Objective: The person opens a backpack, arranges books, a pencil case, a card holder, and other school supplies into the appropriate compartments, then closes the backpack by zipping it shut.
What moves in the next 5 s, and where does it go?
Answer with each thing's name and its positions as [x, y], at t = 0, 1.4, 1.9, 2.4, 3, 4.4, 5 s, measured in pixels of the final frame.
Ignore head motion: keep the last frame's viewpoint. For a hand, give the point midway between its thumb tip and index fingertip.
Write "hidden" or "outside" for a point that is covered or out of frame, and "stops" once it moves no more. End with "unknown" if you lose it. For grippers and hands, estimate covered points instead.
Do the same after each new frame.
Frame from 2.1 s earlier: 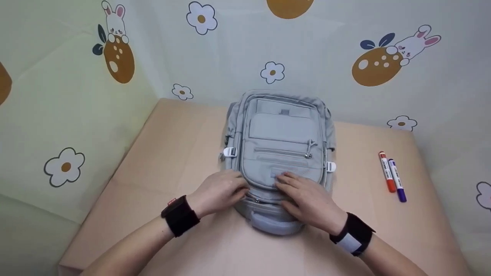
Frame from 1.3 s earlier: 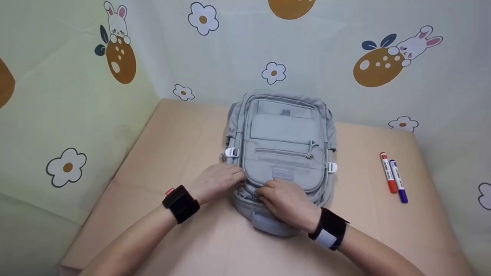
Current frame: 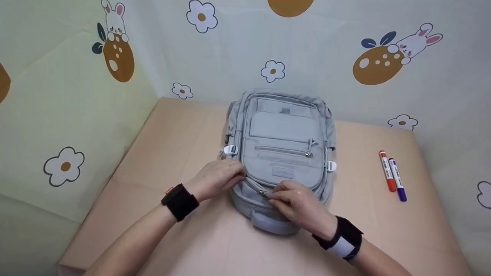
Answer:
left hand: [241, 179] [258, 193] [266, 194] [264, 195] [265, 194] [276, 196] [288, 198]
right hand: [266, 202] [279, 199] [278, 199] [292, 198] [298, 199] [308, 199] [315, 195]

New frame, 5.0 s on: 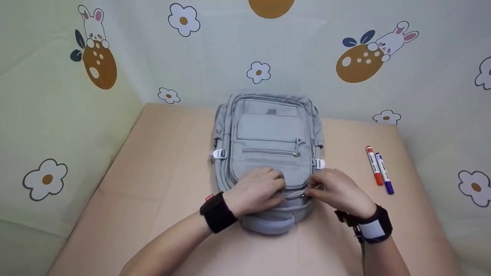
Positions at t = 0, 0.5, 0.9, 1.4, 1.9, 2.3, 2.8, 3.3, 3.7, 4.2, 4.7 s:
left hand: [278, 198] [291, 195] [289, 196] [288, 195] [289, 194] [310, 188] [310, 185] [308, 183] [306, 183] [303, 188] [303, 189]
right hand: [305, 193] [307, 195] [311, 193] [315, 186] [312, 191] [315, 188] [317, 184] [320, 175] [319, 161] [317, 143] [316, 139]

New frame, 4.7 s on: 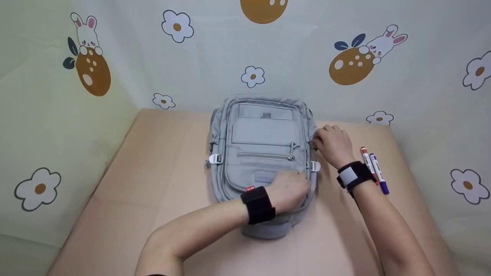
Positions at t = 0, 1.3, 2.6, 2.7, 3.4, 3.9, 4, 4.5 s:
left hand: [299, 191] [289, 185] [271, 186] [269, 186] [267, 191] [267, 189] [267, 189] [253, 189]
right hand: [311, 142] [306, 156] [312, 173] [311, 174] [308, 192] stops

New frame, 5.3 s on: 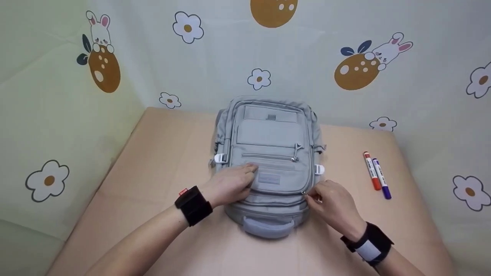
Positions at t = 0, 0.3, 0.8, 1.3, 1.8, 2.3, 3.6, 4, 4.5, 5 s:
left hand: [243, 189] [243, 188] [243, 189] [230, 185] [231, 185] [232, 185] [243, 194] [241, 195] [230, 189] [228, 190]
right hand: [306, 200] [292, 203] [284, 204] [286, 204] [274, 205] [248, 200] [266, 195] [274, 192] stops

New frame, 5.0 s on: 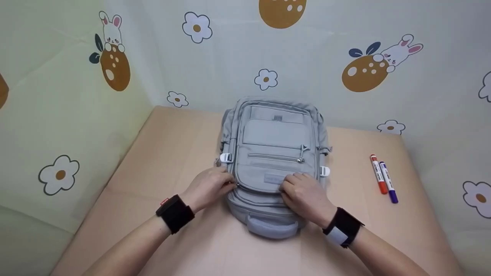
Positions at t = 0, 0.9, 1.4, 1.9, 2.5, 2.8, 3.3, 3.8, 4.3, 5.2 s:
left hand: [232, 189] [230, 187] [226, 174] [226, 165] [226, 158] [227, 149] [228, 148] [227, 151] [229, 152] [244, 155]
right hand: [279, 192] [264, 190] [266, 188] [265, 188] [264, 188] [264, 188] [265, 188] [272, 189] [297, 188] [305, 166]

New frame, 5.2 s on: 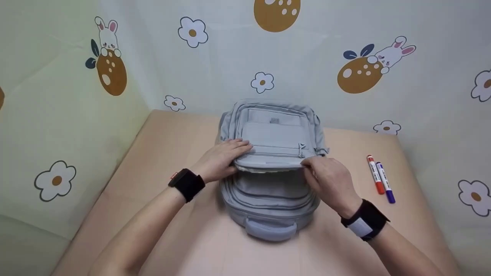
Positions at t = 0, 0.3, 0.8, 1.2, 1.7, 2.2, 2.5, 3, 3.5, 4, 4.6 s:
red and white marker: [376, 174] [376, 174] [376, 174] [376, 174] [376, 174] [376, 174] [375, 171] [372, 171] [363, 169] [361, 149] [306, 167]
left hand: [241, 158] [244, 154] [247, 146] [246, 138] [246, 135] [244, 140] [243, 140] [245, 140] [245, 141] [245, 139] [246, 136]
right hand: [302, 168] [304, 158] [307, 150] [316, 150] [345, 158] [378, 176] [374, 182] [372, 181] [364, 178] [362, 158] [313, 175]

